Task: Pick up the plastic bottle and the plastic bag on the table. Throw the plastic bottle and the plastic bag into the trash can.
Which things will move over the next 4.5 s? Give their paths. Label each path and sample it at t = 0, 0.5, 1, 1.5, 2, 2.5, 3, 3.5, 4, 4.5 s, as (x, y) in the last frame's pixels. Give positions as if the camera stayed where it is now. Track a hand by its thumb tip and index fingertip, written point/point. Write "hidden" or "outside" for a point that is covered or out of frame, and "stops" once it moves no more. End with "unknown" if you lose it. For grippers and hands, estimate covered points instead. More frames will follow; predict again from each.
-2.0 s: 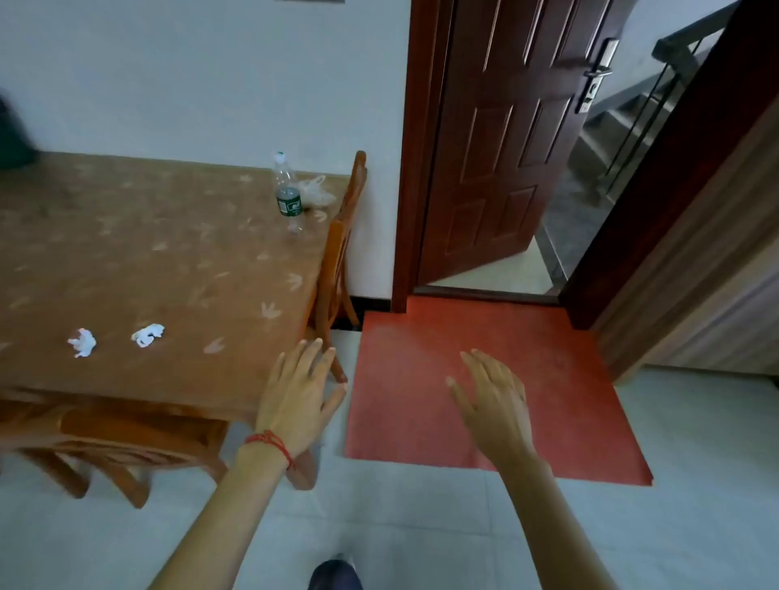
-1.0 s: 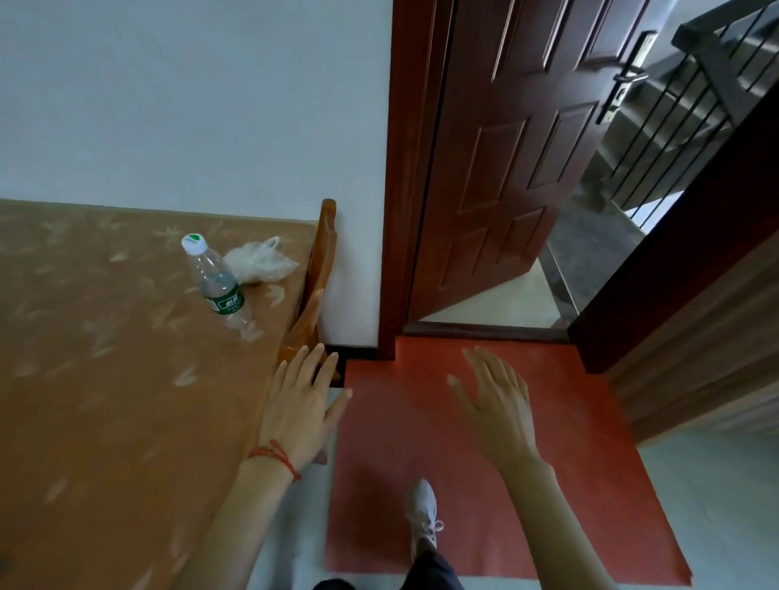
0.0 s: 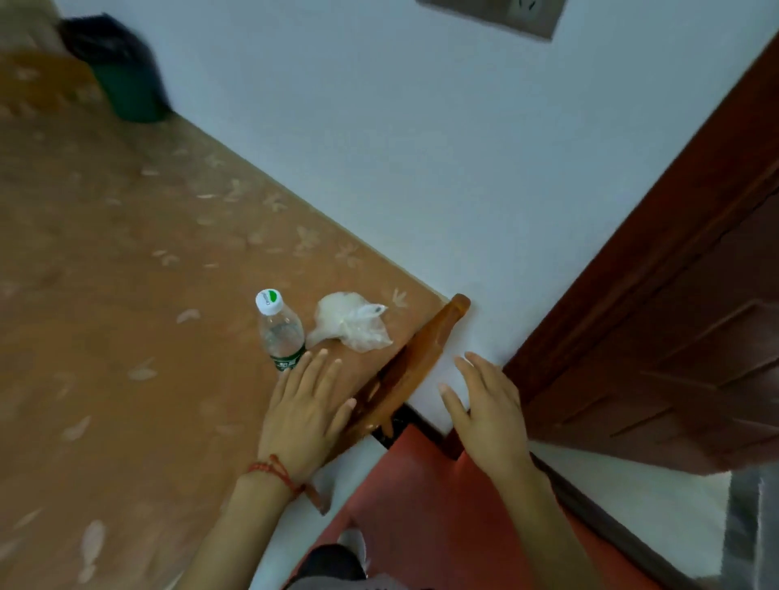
clear plastic bottle with green label: (281, 335) (281, 335) (281, 335) (271, 345) (261, 392) (235, 412) (189, 473) outside outside outside
knotted white plastic bag: (351, 321) (351, 321) (351, 321) (351, 321) (342, 323) (324, 324) (272, 344) (137, 513) outside outside
left hand: (349, 383)/(331, 377) (283, 358)/(268, 371) (306, 323)/(254, 321) (281, 329)/(245, 323) (249, 374)/(224, 366) (216, 393)/(191, 392) (154, 469)/(126, 475) outside outside unknown
right hand: (443, 383)/(453, 357) (370, 315)/(371, 297) (373, 285)/(366, 270) (353, 296)/(349, 282) (335, 320)/(334, 299) (316, 314)/(316, 298) (259, 331)/(254, 313) (101, 514)/(90, 473) outside outside

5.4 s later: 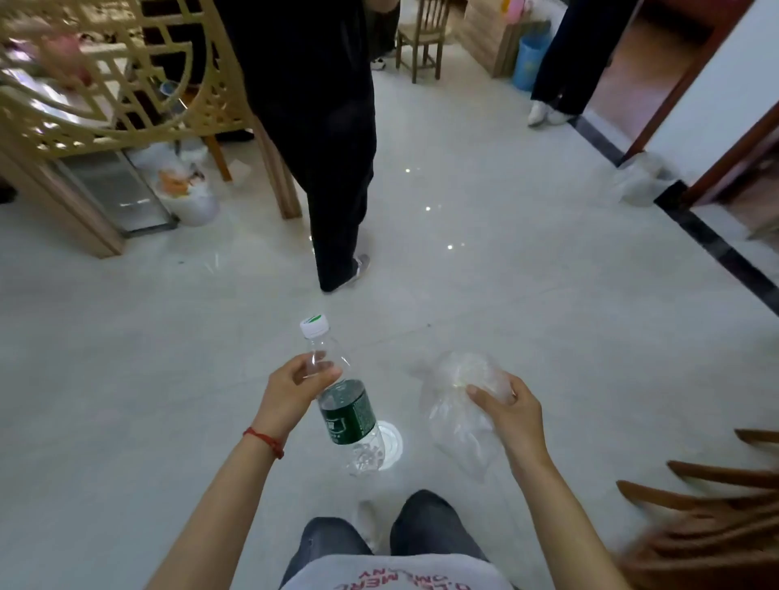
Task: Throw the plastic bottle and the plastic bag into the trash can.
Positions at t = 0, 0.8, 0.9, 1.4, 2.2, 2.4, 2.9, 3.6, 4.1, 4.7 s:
clear plastic bottle with green label: (344, 401) (500, 240) (523, 241) (604, 209) (769, 183) outside outside outside outside outside
knotted white plastic bag: (465, 406) (574, 289) (601, 291) (668, 273) outside outside outside outside outside outside
left hand: (342, 370)/(333, 354) (517, 218)/(506, 213) (537, 221)/(534, 215) (623, 192)/(623, 192) outside outside outside outside outside outside
right hand: (467, 386)/(486, 370) (585, 277)/(604, 280) (611, 283)/(632, 289) (684, 267)/(705, 283) outside outside outside outside outside outside

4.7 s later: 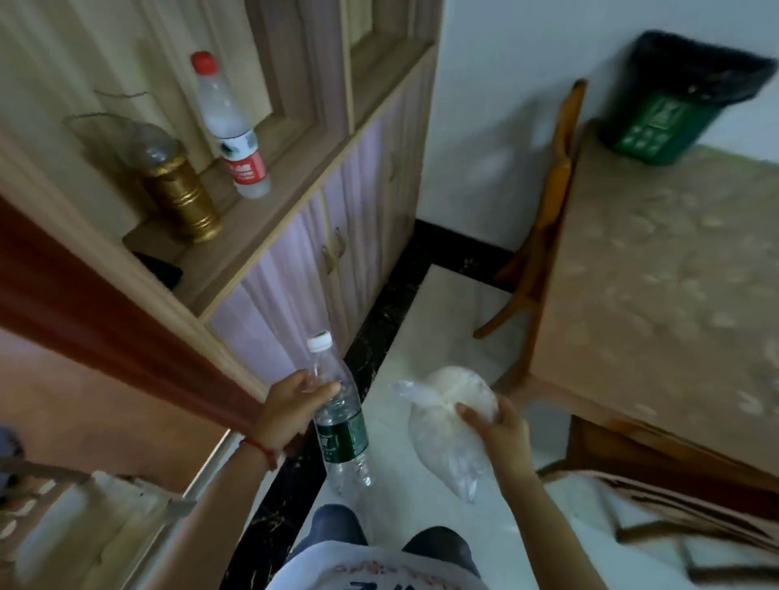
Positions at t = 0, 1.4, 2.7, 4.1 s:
clear plastic bottle with green label: (338, 420) (437, 183) (544, 51) (606, 55)
knotted white plastic bag: (450, 426) (509, 178) (592, 60) (705, 26)
left hand: (342, 384)/(334, 382) (447, 147)/(446, 139) outside/(558, 17) (636, 8)/(639, 29)
right hand: (459, 403)/(471, 396) (518, 163)/(528, 164) (607, 48)/(613, 51) (718, 13)/(727, 23)

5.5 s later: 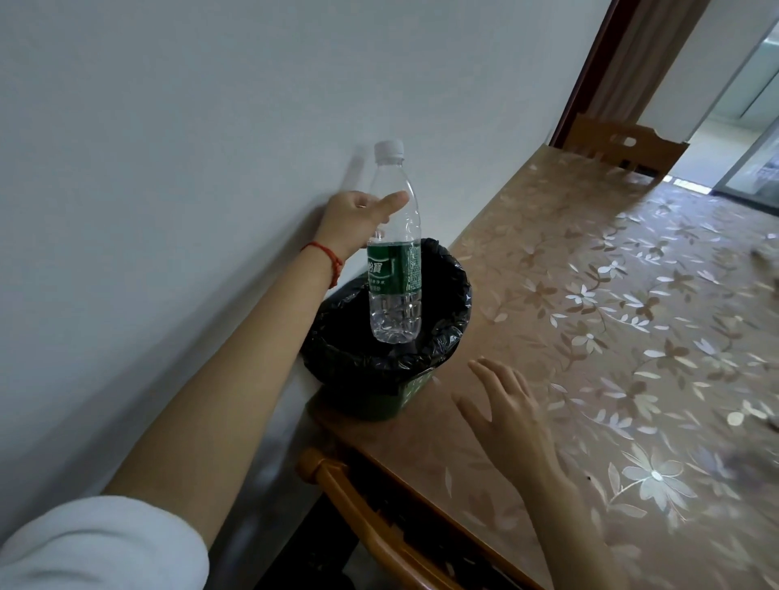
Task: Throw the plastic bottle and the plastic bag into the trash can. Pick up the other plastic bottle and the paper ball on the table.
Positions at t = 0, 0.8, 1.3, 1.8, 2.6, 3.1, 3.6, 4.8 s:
clear plastic bottle with green label: (394, 249) (406, 299) (413, 332) hidden hidden hidden hidden hidden
left hand: (407, 194)/(394, 209) (442, 300)/(421, 263) (494, 436)/(485, 388) (610, 559)/(595, 506) outside outside outside outside
right hand: (455, 397)/(470, 366) (456, 404)/(467, 377) (518, 453)/(536, 428) outside outside unknown

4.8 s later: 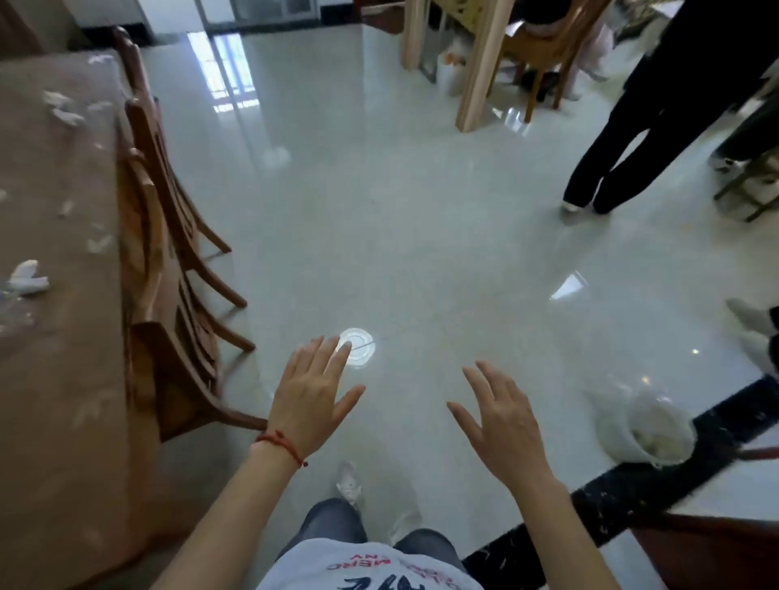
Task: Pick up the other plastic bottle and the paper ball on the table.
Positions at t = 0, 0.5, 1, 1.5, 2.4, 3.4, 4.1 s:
left hand: (361, 371)/(339, 357) (282, 298)/(264, 300) (279, 207)/(260, 221) (263, 151)/(247, 176) (161, 128)/(149, 163) (67, 203)/(60, 256) (40, 307)/(36, 340)
right hand: (454, 391)/(466, 376) (357, 292)/(372, 282) (349, 199)/(355, 191) (319, 129)/(326, 136) (197, 110)/(189, 106) (84, 164)/(61, 175) (11, 198)/(4, 209)

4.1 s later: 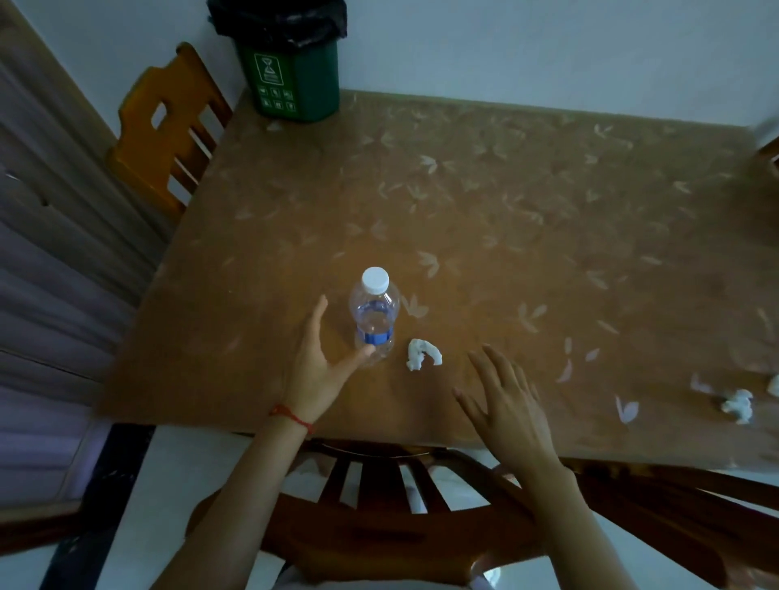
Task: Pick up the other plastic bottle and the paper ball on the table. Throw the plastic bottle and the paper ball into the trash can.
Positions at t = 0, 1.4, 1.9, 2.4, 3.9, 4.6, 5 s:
clear plastic bottle with blue label: (375, 316) hidden hidden (239, 403) outside outside outside
crumpled white paper ball: (422, 354) (416, 350) (404, 348) (362, 339) outside outside outside
right hand: (456, 384)/(471, 362) (410, 350)/(423, 342) (396, 345)/(398, 349) (351, 335)/(353, 336) outside outside outside

